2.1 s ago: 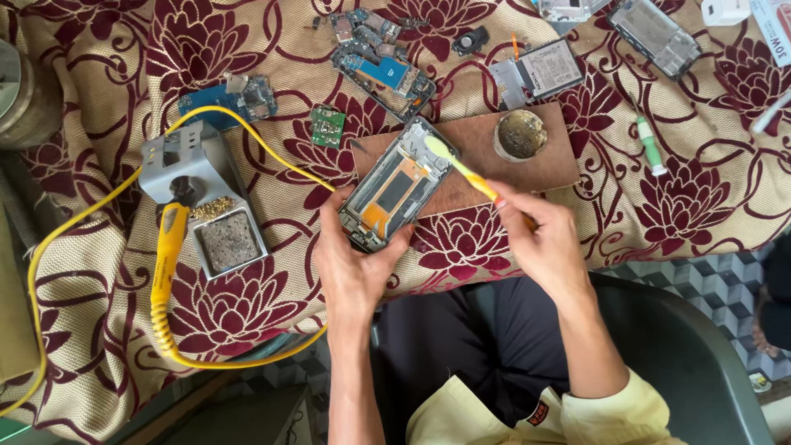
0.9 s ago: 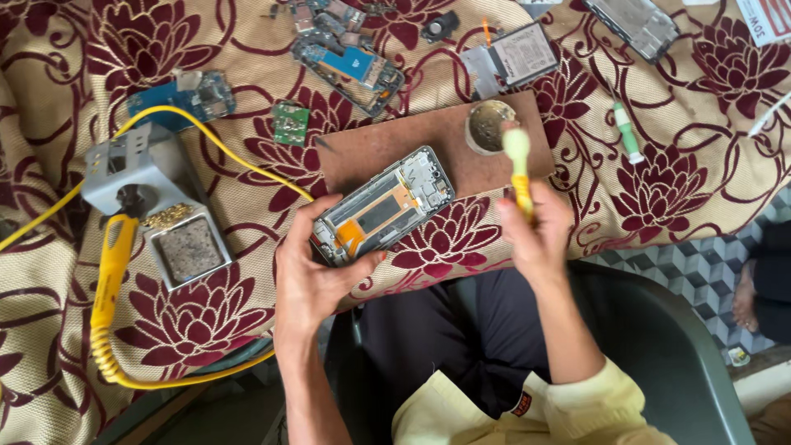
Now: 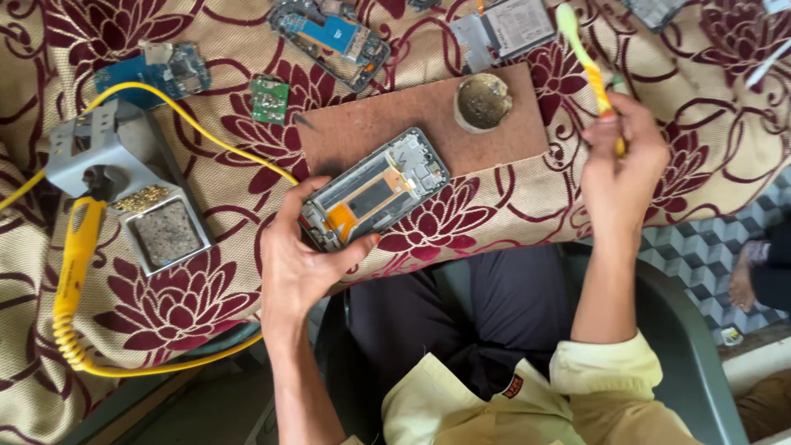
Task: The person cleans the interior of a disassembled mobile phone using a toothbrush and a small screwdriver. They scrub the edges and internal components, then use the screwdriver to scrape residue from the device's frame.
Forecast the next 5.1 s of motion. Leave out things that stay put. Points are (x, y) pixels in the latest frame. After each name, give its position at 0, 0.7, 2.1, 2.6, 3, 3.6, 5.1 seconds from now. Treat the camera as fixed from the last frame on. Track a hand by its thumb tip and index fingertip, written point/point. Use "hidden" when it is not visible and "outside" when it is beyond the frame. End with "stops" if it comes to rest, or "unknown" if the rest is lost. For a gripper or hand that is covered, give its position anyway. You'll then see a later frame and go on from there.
yellow and green toothbrush: (592, 77) (574, 101) stops
small green and white screwdriver: (617, 84) (617, 84) (448, 195) (474, 193) (447, 151) (444, 172) (457, 210)
right hand: (601, 120)/(597, 101) (607, 150)/(619, 129) (451, 220)/(445, 196) (481, 204)/(478, 179) (457, 162)/(450, 133) (440, 149)/(426, 129) (458, 200)/(437, 174)

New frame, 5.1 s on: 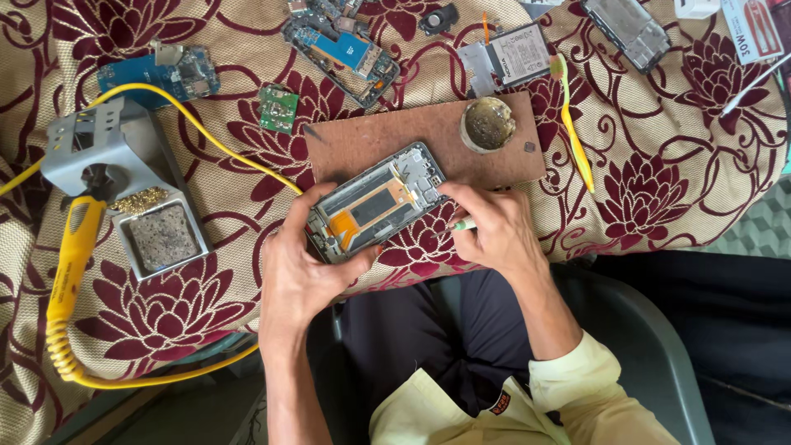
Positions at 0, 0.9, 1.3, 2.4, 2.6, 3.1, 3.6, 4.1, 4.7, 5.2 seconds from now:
disassembled phone frame with orange flex cable: (374, 203) (377, 203) (380, 205) (368, 200) (368, 195) (357, 190) (362, 188) (368, 189) (368, 189) (376, 195)
small green and white screwdriver: (462, 224) (475, 208) (459, 180) (476, 209) (460, 211) (455, 214) (525, 198) (553, 176) (553, 186) (475, 209)
left hand: (375, 251)/(331, 186) (373, 254)/(340, 189) (374, 255)/(341, 187) (362, 251)/(324, 191) (365, 245)/(320, 193) (361, 238)/(306, 187) (367, 233)/(314, 182) (375, 240)/(320, 181) (371, 243)/(324, 181) (373, 248)/(335, 186)
right hand: (462, 213)/(443, 188) (453, 195)/(448, 169) (450, 183)/(438, 167) (464, 191)/(458, 175) (459, 193)/(445, 173) (439, 191)/(441, 178) (512, 165)/(517, 158) (536, 155)/(538, 153) (530, 174)/(548, 149) (470, 211)/(475, 198)

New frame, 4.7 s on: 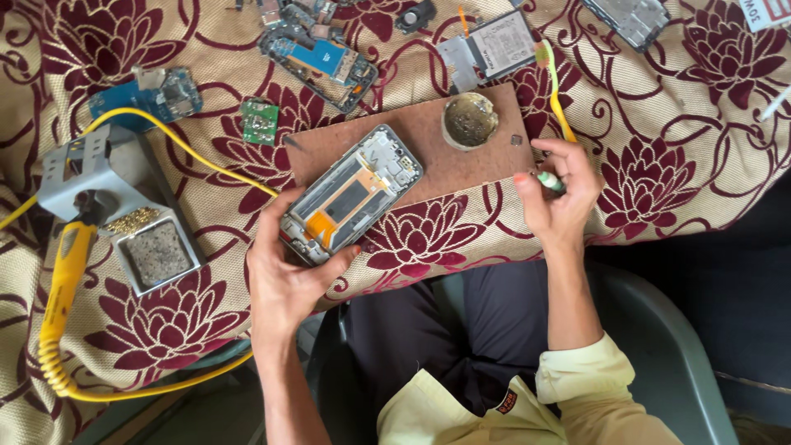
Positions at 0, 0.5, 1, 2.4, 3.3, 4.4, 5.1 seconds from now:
disassembled phone frame with orange flex cable: (351, 195) (358, 201) (360, 204) (358, 204) (370, 221) (375, 216) (382, 224)
small green and white screwdriver: (546, 180) (463, 209) (459, 203) (474, 197) (470, 193) (467, 193) (454, 181)
left hand: (357, 249)/(306, 191) (359, 255)/(317, 195) (362, 261)/(320, 197) (362, 258)/(318, 194) (369, 272)/(334, 207) (365, 273)/(335, 206) (366, 281)/(340, 209)
right hand: (521, 169)/(539, 142) (459, 211)/(462, 198) (447, 196)/(452, 184) (475, 208)/(484, 184) (440, 199)/(448, 176) (448, 205)/(444, 165) (449, 195)/(448, 199)

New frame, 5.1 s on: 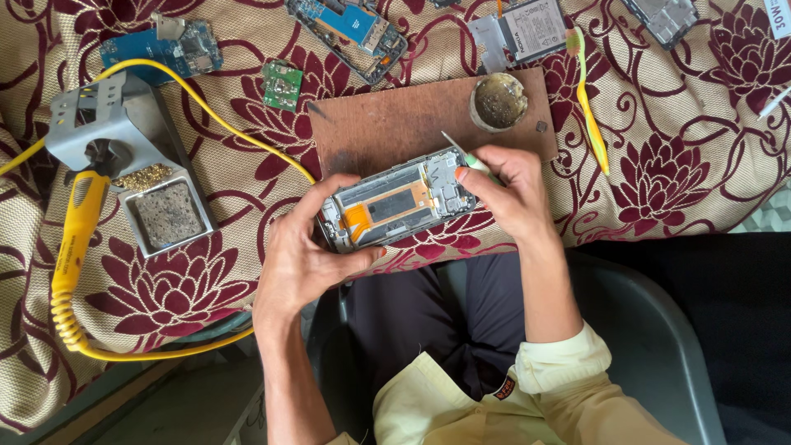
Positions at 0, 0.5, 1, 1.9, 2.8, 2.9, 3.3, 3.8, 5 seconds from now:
disassembled phone frame with orange flex cable: (398, 200) (388, 196) (390, 191) (375, 172) (371, 170) (361, 174) stops
small green and white screwdriver: (472, 162) (475, 180) (489, 162) (547, 147) (498, 166) (495, 165) (495, 170) (489, 167) (471, 185)
left hand: (379, 256)/(358, 180) (377, 251)/(353, 176) (377, 250)/(350, 175) (368, 225)/(310, 149) (349, 210)/(265, 154) (305, 198)/(235, 164) (342, 270)/(226, 169) (332, 317)/(230, 165) (301, 213)/(262, 180)
right hand: (466, 176)/(465, 181) (462, 192)/(454, 160) (471, 170)/(474, 166) (535, 150)/(537, 131) (494, 170)/(501, 155) (494, 168)/(501, 155) (490, 170)/(498, 158) (486, 167)/(489, 160) (467, 181)/(467, 165)

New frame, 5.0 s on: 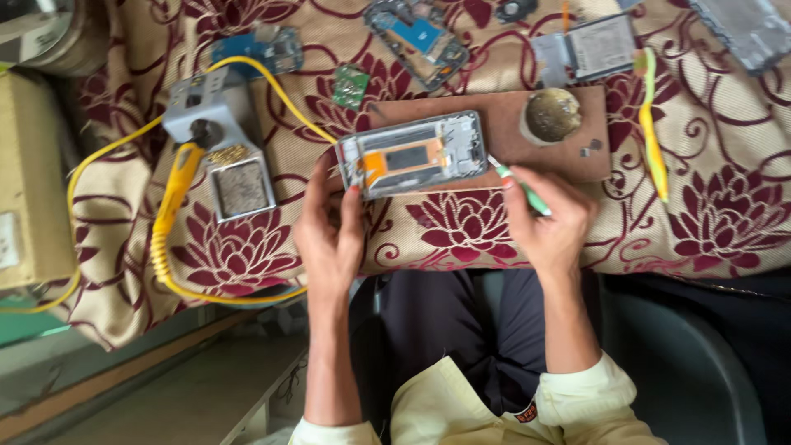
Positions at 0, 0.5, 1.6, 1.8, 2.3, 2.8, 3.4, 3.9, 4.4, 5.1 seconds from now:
disassembled phone frame with orange flex cable: (412, 155) (407, 160) (414, 165) (416, 166) (417, 172) (414, 174) (416, 177) (420, 184) stops
small green and white screwdriver: (518, 185) (519, 186) (538, 211) (536, 209) (531, 216) (530, 220) (530, 221) (543, 220) (544, 223) (547, 217)
left hand: (352, 188)/(324, 155) (373, 194)/(348, 168) (395, 195)/(355, 163) (397, 197)/(353, 159) (397, 200)/(356, 165) (399, 202)/(362, 168) (399, 203)/(363, 166) (405, 209)/(371, 180) stops
right hand: (514, 180)/(516, 165) (510, 184)/(520, 169) (538, 213)/(533, 195) (536, 212)/(529, 195) (528, 211)/(521, 202) (536, 213)/(521, 202) (532, 213)/(525, 212) (551, 214)/(538, 209) (554, 215)/(541, 213) (561, 204)/(545, 203)

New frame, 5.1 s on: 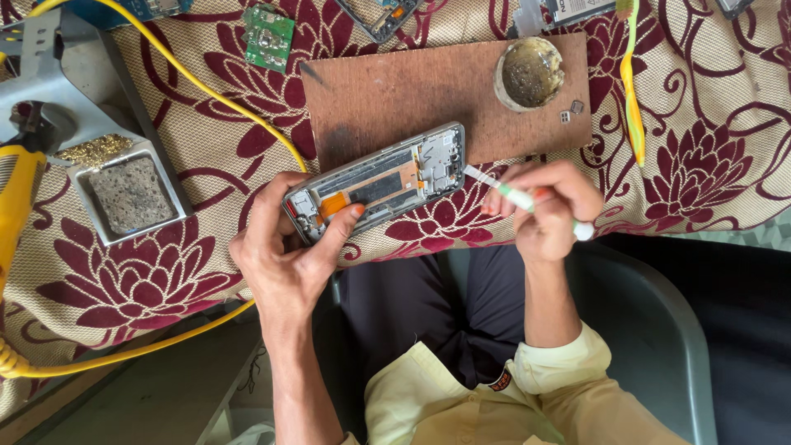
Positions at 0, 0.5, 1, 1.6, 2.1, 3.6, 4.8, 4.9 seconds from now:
small green and white screwdriver: (524, 200) (496, 182) (474, 185) (517, 187) (477, 192) (548, 155) (534, 155) (532, 153)
right hand: (542, 186)/(520, 183) (462, 179)/(467, 162) (466, 185)/(457, 168) (494, 175)/(496, 167) (470, 196)/(461, 190) (526, 141)/(511, 146) (491, 147)/(487, 165) (493, 148)/(486, 165)

